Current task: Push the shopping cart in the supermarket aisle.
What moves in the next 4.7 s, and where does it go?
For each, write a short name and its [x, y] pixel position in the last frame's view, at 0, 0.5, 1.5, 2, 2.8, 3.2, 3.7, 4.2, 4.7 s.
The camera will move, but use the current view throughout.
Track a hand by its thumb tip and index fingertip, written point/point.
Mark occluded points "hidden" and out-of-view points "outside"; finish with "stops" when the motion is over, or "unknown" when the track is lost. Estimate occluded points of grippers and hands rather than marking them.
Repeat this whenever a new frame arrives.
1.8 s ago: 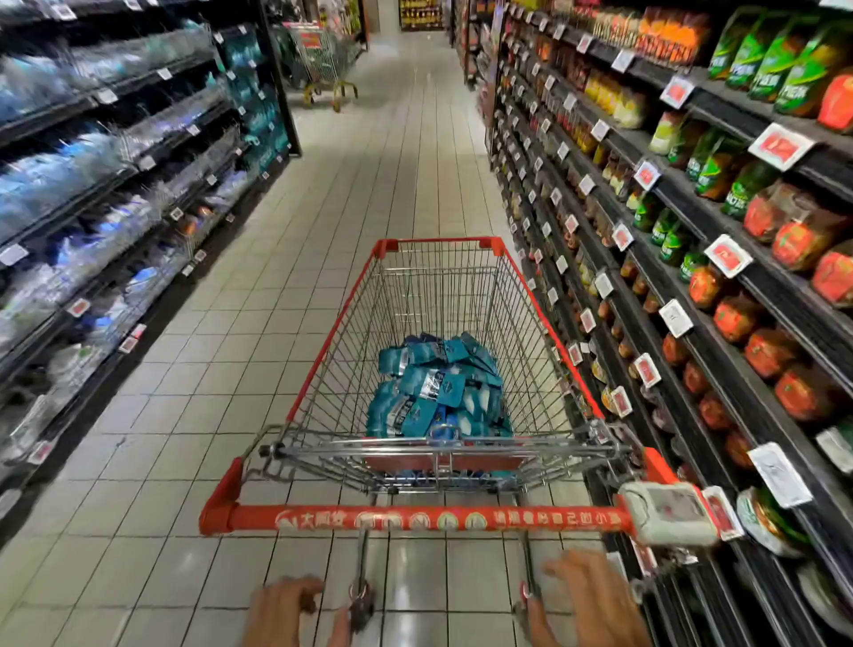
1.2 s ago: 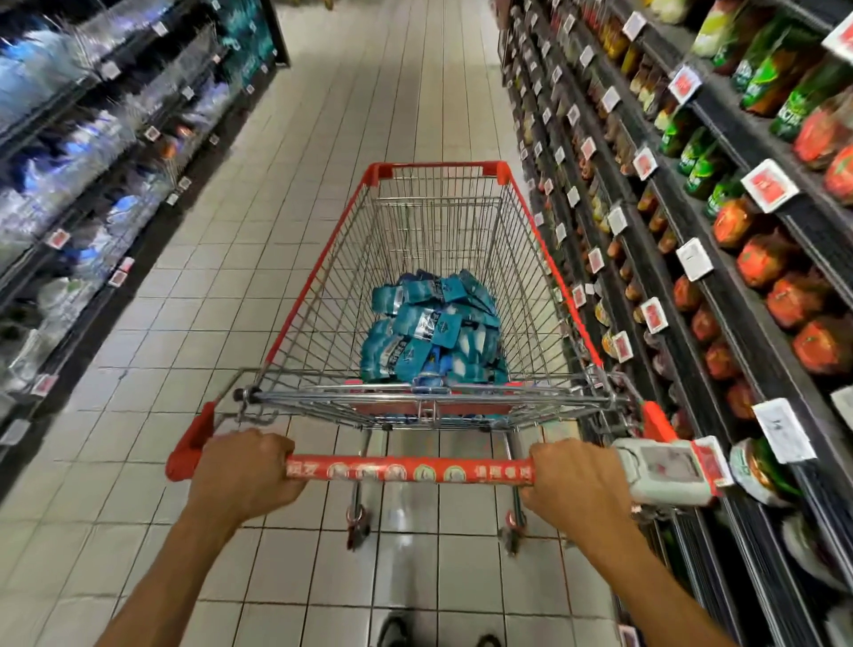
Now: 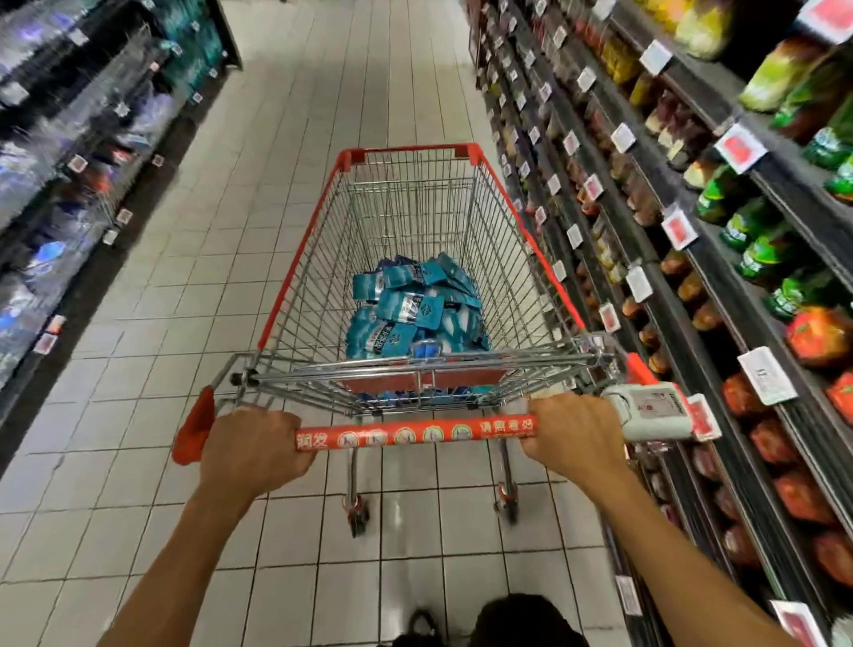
red-trimmed wire shopping cart: [417, 307] [416, 203] [396, 73] [402, 34] outside outside outside outside outside
teal salt pouch: [409, 308] [411, 207] [393, 78] [399, 39] outside outside outside outside outside
left hand: [314, 440]/[279, 448] [336, 293]/[311, 296] [343, 117]/[327, 117] [352, 67]/[340, 64] [355, 11]/[344, 10] outside outside outside outside
right hand: [522, 429]/[539, 426] [501, 279]/[516, 278] [450, 111]/[460, 106] [442, 62]/[452, 59] [430, 5]/[436, 4] outside outside outside outside

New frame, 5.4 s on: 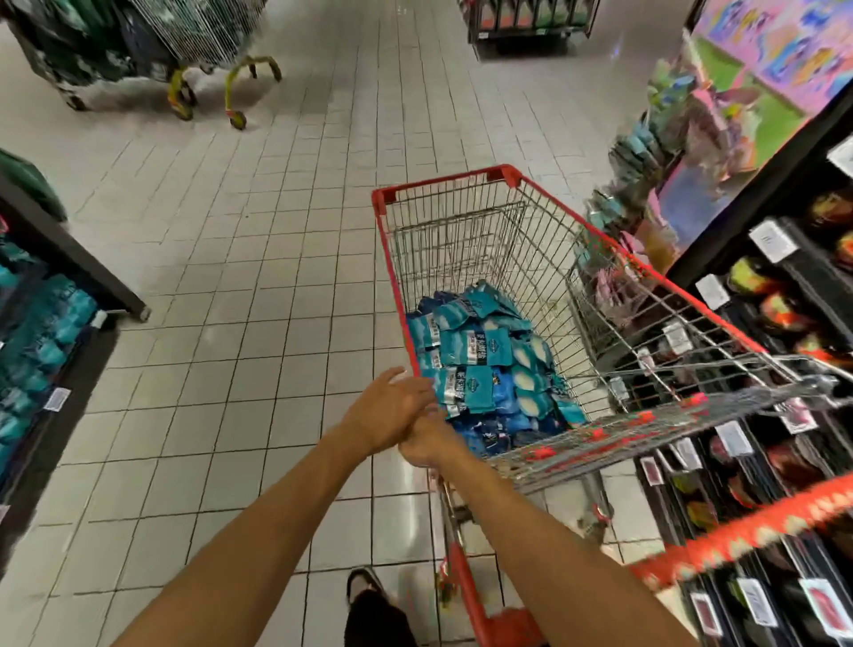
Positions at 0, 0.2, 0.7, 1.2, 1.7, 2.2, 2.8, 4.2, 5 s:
red-trimmed wire shopping cart: [513, 360] [509, 348] [514, 343] [516, 348] [501, 341] [462, 310] [368, 261] [195, 216] [152, 182]
teal salt pouch: [446, 316] [427, 299] [426, 279] [456, 261] [441, 249] [390, 237] [278, 231] [83, 197] [36, 168]
teal salt pouch: [475, 347] [451, 331] [448, 308] [467, 295] [450, 280] [408, 265] [309, 246] [119, 204] [68, 169]
teal salt pouch: hidden hidden hidden [419, 300] [413, 291] [370, 286] [278, 284] [108, 247] [69, 218]
teal salt pouch: [461, 390] [452, 374] [455, 362] [465, 349] [448, 339] [416, 320] [335, 286] [165, 238] [128, 210]
left hand: [424, 413]/[439, 401] [426, 389]/[427, 389] [414, 315]/[414, 323] [414, 277]/[406, 285] [405, 274]/[393, 277] [358, 271]/[340, 277] [252, 270]/[249, 284] [85, 239]/[91, 257] [52, 197]/[62, 218]
right hand: [407, 444]/[413, 428] [423, 434]/[426, 402] [408, 405]/[436, 397] [416, 351]/[417, 354] [407, 326]/[404, 338] [378, 316]/[381, 330] [276, 265]/[318, 302] [89, 220]/[148, 245] [63, 181]/[109, 197]

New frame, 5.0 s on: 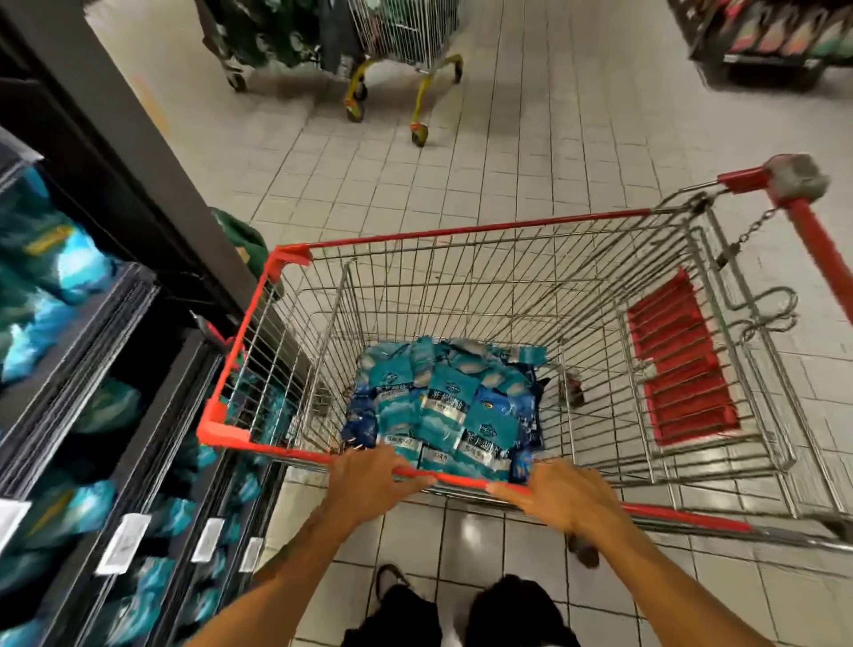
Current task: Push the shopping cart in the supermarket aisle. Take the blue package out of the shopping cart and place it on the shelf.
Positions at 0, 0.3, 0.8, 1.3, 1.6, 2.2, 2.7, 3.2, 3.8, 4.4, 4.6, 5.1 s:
red-trimmed wire shopping cart: [500, 374] [487, 355] [485, 350] [456, 377] stops
teal salt pouch: [395, 392] [391, 362] [398, 338] [389, 364] [388, 375] [386, 350] [261, 239] hidden hidden hidden hidden hidden
teal salt pouch: [446, 404] [439, 374] [445, 347] [441, 375] [441, 381] [447, 354] [372, 236] outside hidden outside outside outside
teal salt pouch: [400, 447] [395, 425] [398, 408] [395, 438] [395, 438] [395, 438] hidden hidden hidden hidden hidden hidden
teal salt pouch: [486, 443] [478, 422] [477, 399] [486, 416] [486, 416] [486, 416] hidden hidden hidden hidden hidden hidden
left hand: [436, 478]/[409, 472] [426, 456]/[403, 456] [422, 428]/[399, 445] [392, 370]/[376, 380] [399, 383]/[376, 392] [399, 348]/[377, 346] [282, 236]/[254, 225] unknown
right hand: [489, 486]/[542, 505] [479, 457]/[515, 473] [471, 402]/[486, 414] [432, 388]/[450, 402] [423, 389]/[444, 410] [435, 357]/[456, 358] [369, 222]/[372, 226] outside unknown

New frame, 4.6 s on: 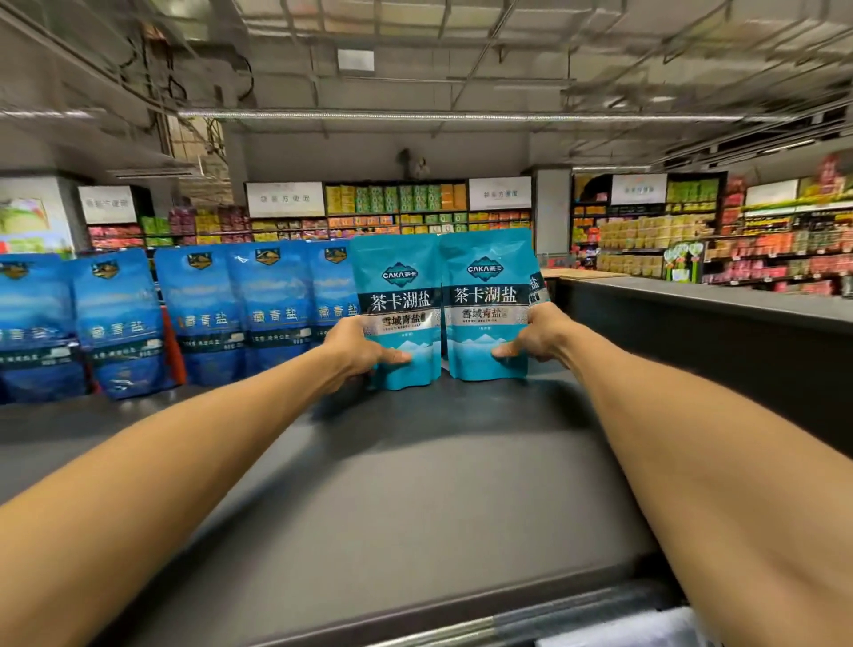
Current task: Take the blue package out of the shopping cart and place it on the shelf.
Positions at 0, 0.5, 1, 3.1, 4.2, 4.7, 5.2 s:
teal salt pouch: [399, 311] [404, 306] [405, 305] hidden hidden [364, 565] hidden
teal salt pouch: hidden hidden hidden hidden hidden outside [276, 323]
left hand: [414, 358]/[396, 341] [419, 358]/[389, 342] [401, 344]/[373, 334] unknown
right hand: [490, 346]/[494, 329] [489, 344]/[514, 326] [506, 342]/[519, 325] unknown

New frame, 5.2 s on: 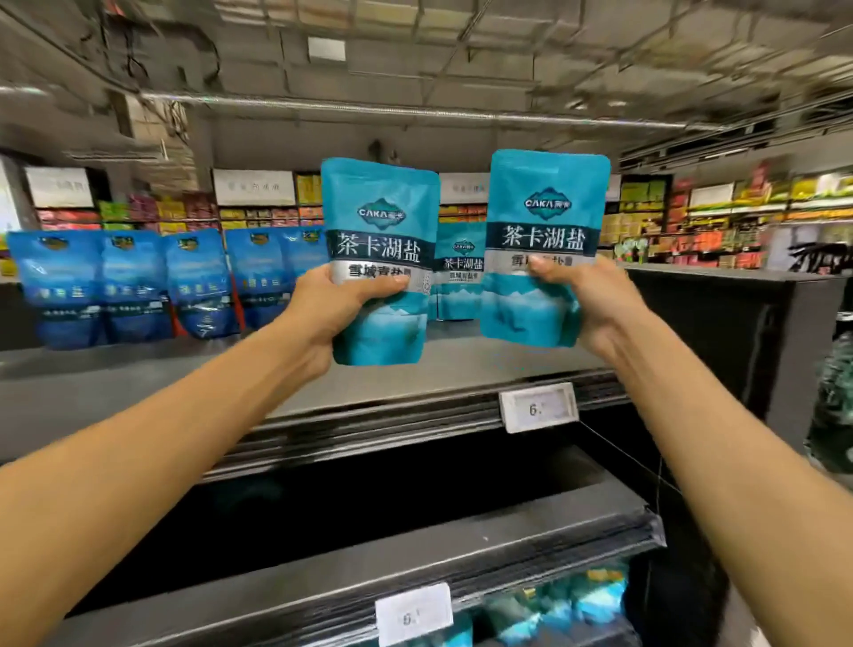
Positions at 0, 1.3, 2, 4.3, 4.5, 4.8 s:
teal salt pouch: [380, 261] [414, 277] [417, 277] hidden hidden hidden
teal salt pouch: [541, 248] [507, 269] [507, 270] hidden hidden hidden
left hand: [408, 285]/[395, 271] [434, 292]/[418, 285] [435, 315]/[400, 302] unknown
right hand: [522, 268]/[526, 255] [496, 280]/[496, 273] [504, 300]/[512, 290] unknown

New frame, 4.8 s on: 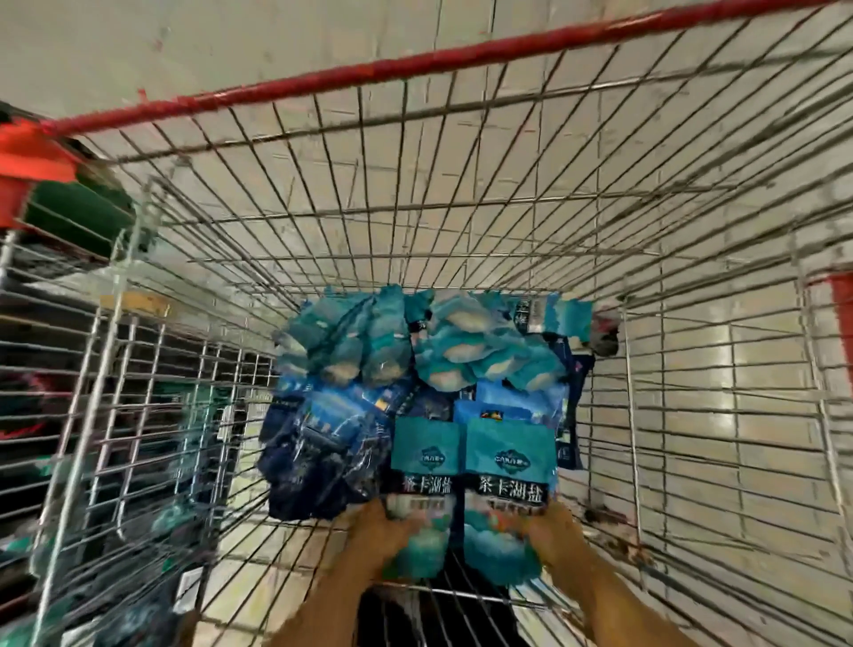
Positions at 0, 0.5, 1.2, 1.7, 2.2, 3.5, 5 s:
teal salt pouch: [422, 494] [225, 482] hidden hidden hidden hidden hidden
teal salt pouch: [508, 499] [472, 433] hidden hidden hidden hidden hidden
left hand: [434, 511]/[413, 511] [208, 567]/[206, 441] unknown
right hand: [490, 527]/[498, 498] [419, 497]/[496, 417] unknown

